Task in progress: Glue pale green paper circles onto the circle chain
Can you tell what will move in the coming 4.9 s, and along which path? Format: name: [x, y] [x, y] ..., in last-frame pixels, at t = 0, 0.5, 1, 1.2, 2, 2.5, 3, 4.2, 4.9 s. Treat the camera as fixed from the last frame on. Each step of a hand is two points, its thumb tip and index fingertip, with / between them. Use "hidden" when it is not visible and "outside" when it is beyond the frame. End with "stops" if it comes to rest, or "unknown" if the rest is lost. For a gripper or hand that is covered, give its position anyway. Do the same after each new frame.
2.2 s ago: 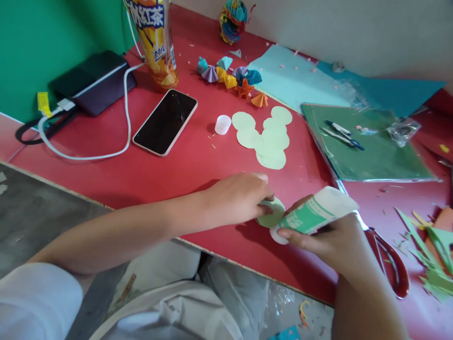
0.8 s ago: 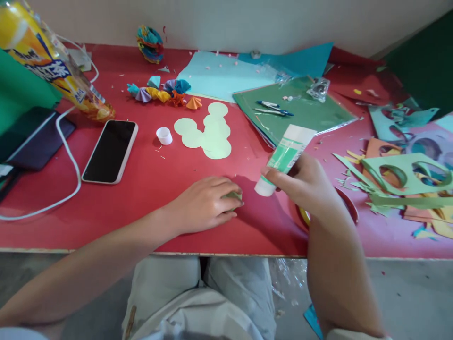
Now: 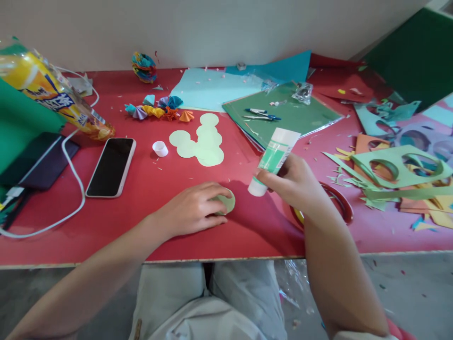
green and white glue stick: [273, 161] [271, 162] [259, 154] [259, 152] [258, 156] [255, 159] [249, 147] [229, 188] [230, 192]
stack of pale green paper circles: [224, 201] [223, 202] [222, 203] [220, 203] [211, 208] [174, 196] [193, 189] [205, 182] [205, 184]
left hand: [227, 217]/[224, 215] [225, 219]/[223, 212] [217, 227]/[222, 215] [219, 238]/[225, 217] [219, 221]/[214, 187] [182, 206]/[172, 175] [203, 204]/[193, 172] [212, 202]/[208, 169] [211, 200]/[209, 171]
right hand: [255, 170]/[264, 174] [253, 170]/[265, 174] [241, 163]/[254, 165] [243, 161]/[254, 164] [242, 161]/[245, 157] [249, 164]/[245, 143] [240, 169]/[244, 140] [227, 194]/[220, 179] [228, 192]/[221, 177]

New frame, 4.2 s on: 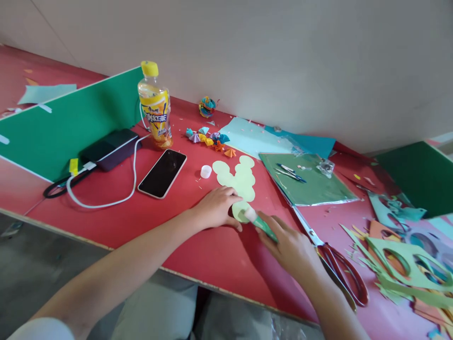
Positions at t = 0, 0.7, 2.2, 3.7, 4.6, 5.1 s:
green and white glue stick: [262, 225] [262, 229] [271, 223] [260, 210] [245, 227] [258, 199]
white glue cap: [206, 172] [206, 172] [206, 172] [232, 193] [243, 189] [249, 187]
stack of pale green paper circles: [241, 212] [242, 213] [242, 212] [193, 156] stops
left hand: [243, 232]/[245, 201] [243, 229]/[244, 202] [242, 231]/[244, 203] [235, 199]/[234, 181] [238, 202]/[240, 211] [237, 193]/[236, 181]
right hand: [260, 229]/[254, 214] [261, 228]/[257, 212] [265, 230]/[262, 211] [264, 214]/[254, 200] [236, 229]/[232, 221] [257, 206]/[254, 194]

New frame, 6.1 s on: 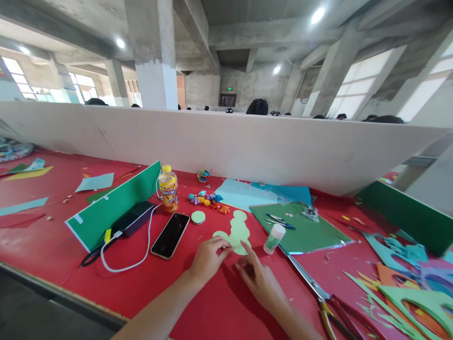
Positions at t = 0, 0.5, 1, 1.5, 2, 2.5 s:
pale green paper circle: [224, 241] [223, 237] [244, 242] [246, 247] [243, 247] [242, 247]
left hand: [231, 246]/[233, 250] [218, 229]/[220, 244] [245, 239]/[242, 240] [245, 241]/[242, 241] [235, 229]/[236, 240] [184, 231]/[169, 212]
right hand: [243, 261]/[238, 248] [245, 247]/[246, 247] [246, 247]/[243, 238] [248, 249]/[245, 236] [248, 252]/[243, 249] [246, 251]/[242, 251]

